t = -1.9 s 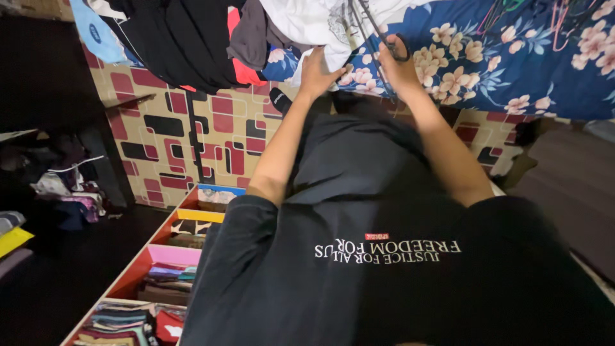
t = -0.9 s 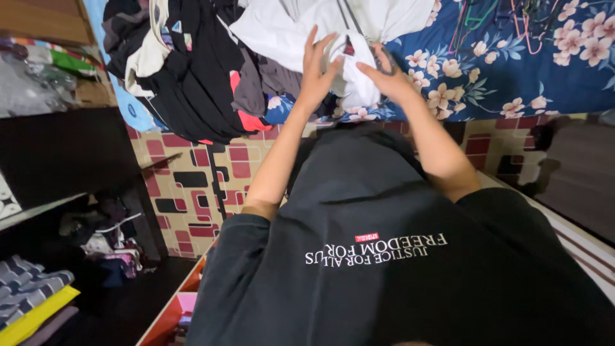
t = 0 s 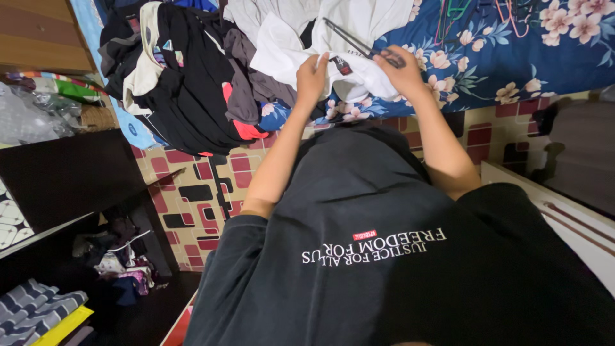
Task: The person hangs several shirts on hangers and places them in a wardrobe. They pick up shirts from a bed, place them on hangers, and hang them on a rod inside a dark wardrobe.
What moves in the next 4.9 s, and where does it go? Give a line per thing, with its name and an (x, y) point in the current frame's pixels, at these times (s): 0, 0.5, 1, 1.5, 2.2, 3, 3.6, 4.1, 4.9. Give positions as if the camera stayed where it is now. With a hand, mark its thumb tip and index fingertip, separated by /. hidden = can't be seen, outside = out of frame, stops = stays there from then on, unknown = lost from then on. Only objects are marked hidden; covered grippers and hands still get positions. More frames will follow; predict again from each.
white T-shirt: (346, 53) (340, 49) (334, 54) (327, 53) (338, 49) (353, 48) (353, 45) (341, 53) (302, 136)
black plastic hanger: (365, 50) (360, 20) (325, 25) (332, 47) (356, 43) (377, 49) (367, 43) (345, 59) (284, 151)
left hand: (326, 54)/(324, 60) (318, 53)/(316, 64) (314, 71)/(317, 72) (309, 81)/(311, 71) (292, 87)/(295, 57) (305, 66)/(300, 73) (315, 72)/(307, 53) (306, 90)/(304, 83) (266, 188)/(265, 182)
right hand: (375, 58)/(383, 50) (385, 2)/(375, 11) outside/(345, 21) (343, 13)/(350, 39) (370, 19)/(373, 36) (386, 28)/(398, 43) (375, 22)/(386, 41) (344, 55)/(356, 47) (315, 138)/(317, 129)

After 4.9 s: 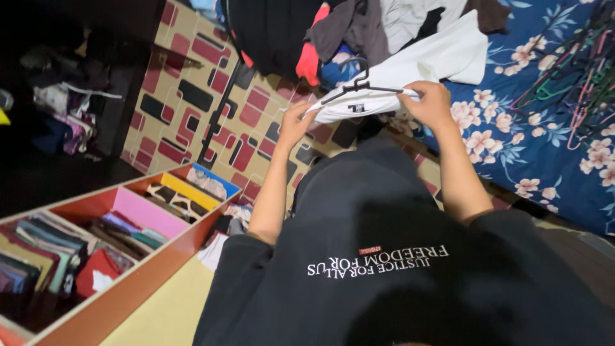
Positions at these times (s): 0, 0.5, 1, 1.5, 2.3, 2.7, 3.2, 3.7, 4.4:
white T-shirt: (389, 85) (311, 151) (263, 183) (236, 180) (248, 173) (247, 168) (249, 166) (255, 158) (233, 154)
black plastic hanger: (361, 87) (280, 145) (242, 172) (222, 166) (228, 146) (224, 149) (224, 148) (220, 135) (211, 130)
left hand: (315, 111)/(318, 106) (257, 178)/(258, 172) (233, 209)/(228, 204) (214, 204)/(209, 198) (211, 212)/(203, 208) (251, 170)/(238, 166) (250, 161)/(240, 162) (265, 165)/(254, 171) (239, 202)/(233, 199)
right hand: (399, 94)/(405, 89) (318, 143)/(322, 136) (270, 150)/(268, 143) (239, 142)/(233, 135) (231, 138)/(232, 135) (226, 142)/(231, 140) (228, 144)/(233, 142) (219, 134)/(211, 134) (203, 118)/(200, 117)

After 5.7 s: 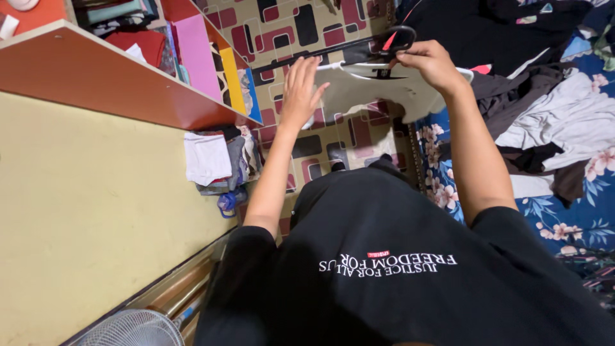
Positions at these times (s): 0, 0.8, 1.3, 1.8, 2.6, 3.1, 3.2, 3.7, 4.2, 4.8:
white T-shirt: (370, 88) (345, 81) (348, 52) (353, 28) (341, 30) (340, 34) (338, 32) (337, 31) (348, 14) outside
black plastic hanger: (384, 56) (339, 42) (339, 18) (353, 2) outside outside outside outside outside outside
left hand: (328, 83)/(316, 59) (296, 77)/(291, 74) (296, 53)/(290, 49) (316, 36)/(312, 31) (294, 39)/(292, 25) (294, 43)/(289, 37) (298, 42)/(292, 35) (303, 44)/(299, 39) (318, 34)/(314, 28) outside
right hand: (400, 59)/(394, 63) (394, 40)/(394, 33) (397, 3)/(397, 3) outside outside outside outside outside outside outside

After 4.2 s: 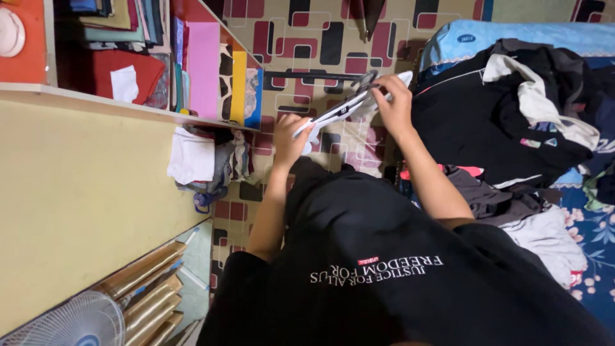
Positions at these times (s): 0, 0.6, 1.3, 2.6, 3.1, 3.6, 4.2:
white T-shirt: (348, 115) (328, 73) outside outside outside outside outside
black plastic hanger: (357, 94) (335, 38) outside outside outside outside outside
left hand: (313, 125)/(311, 119) (296, 74)/(294, 67) outside outside outside outside outside
right hand: (372, 89)/(375, 81) (350, 35)/(351, 27) outside outside outside outside outside

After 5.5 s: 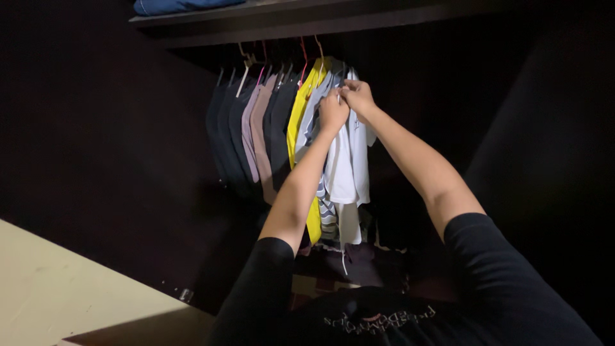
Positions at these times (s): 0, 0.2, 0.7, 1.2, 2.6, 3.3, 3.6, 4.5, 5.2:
white T-shirt: (349, 159) (349, 157) (349, 149) (351, 150) (330, 155) (349, 155) stops
left hand: (345, 90)/(342, 91) (343, 82)/(341, 83) (340, 74)/(338, 74) (336, 91)/(334, 87) (318, 221)/(317, 222) (357, 261)/(358, 259) (372, 282)/(374, 280) outside outside
right hand: (341, 90)/(345, 81) (340, 83)/(344, 74) (338, 74)/(342, 63) (336, 88)/(338, 76) (366, 191)/(368, 185) (396, 254)/(398, 251) (411, 289)/(414, 286) outside outside

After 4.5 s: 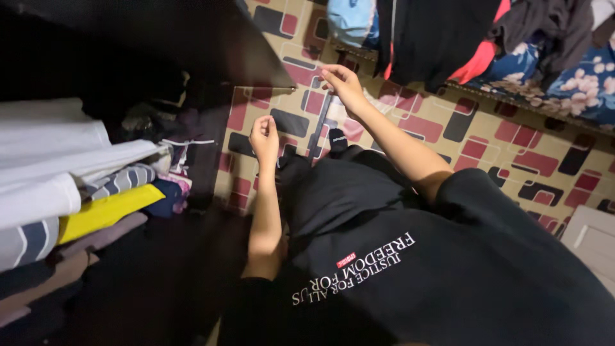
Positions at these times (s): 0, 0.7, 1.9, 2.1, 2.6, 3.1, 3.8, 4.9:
left hand: (272, 120)/(270, 118) (324, 91)/(324, 85) (433, 124)/(435, 121) (459, 125)/(461, 123) (508, 133)/(523, 117) (550, 138)/(561, 118) outside outside
right hand: (325, 72)/(322, 69) (404, 69)/(399, 65) (485, 153)/(484, 145) (509, 162)/(507, 155) (567, 179)/(565, 171) (610, 186)/(607, 177) outside outside

